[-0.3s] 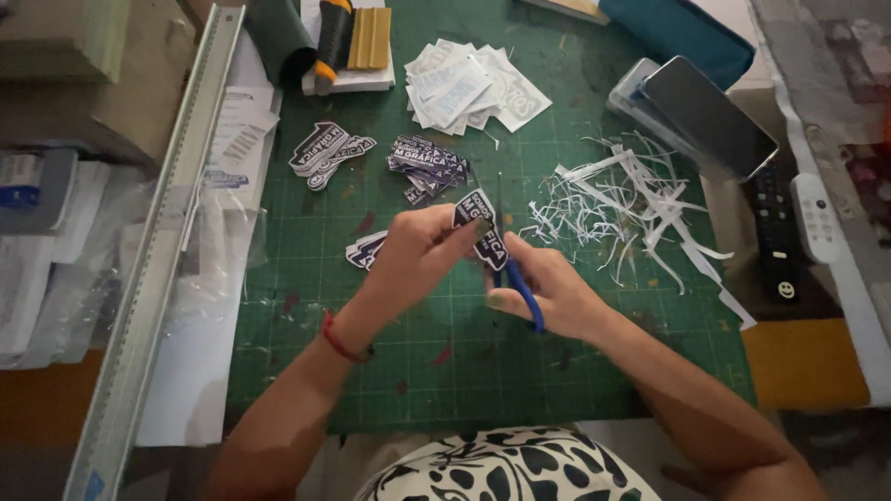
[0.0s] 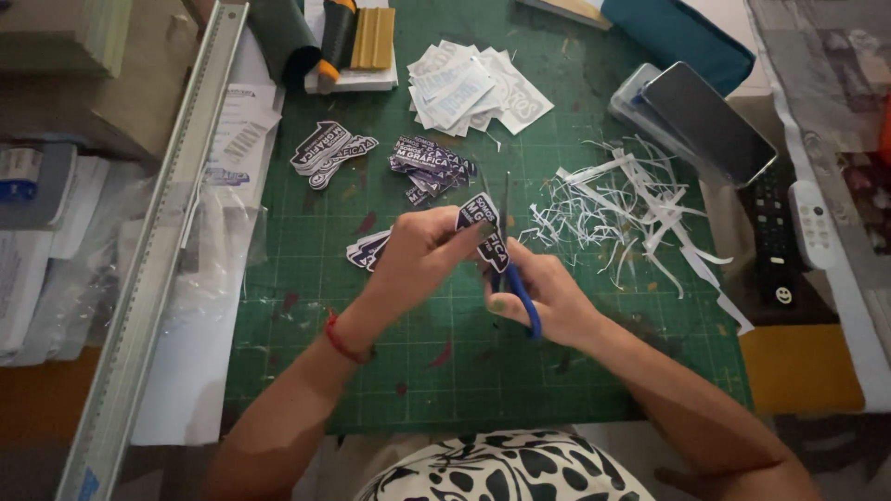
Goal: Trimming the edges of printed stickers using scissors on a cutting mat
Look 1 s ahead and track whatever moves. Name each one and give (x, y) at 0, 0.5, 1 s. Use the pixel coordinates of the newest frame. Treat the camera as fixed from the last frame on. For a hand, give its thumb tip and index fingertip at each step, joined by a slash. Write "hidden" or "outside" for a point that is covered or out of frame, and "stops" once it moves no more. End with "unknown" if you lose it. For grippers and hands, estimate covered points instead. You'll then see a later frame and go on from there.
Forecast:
dark printed sticker with white border: (484, 231) (485, 245) (480, 253)
left hand: (484, 230)/(468, 258) (480, 245)/(475, 266) (480, 253)/(480, 267)

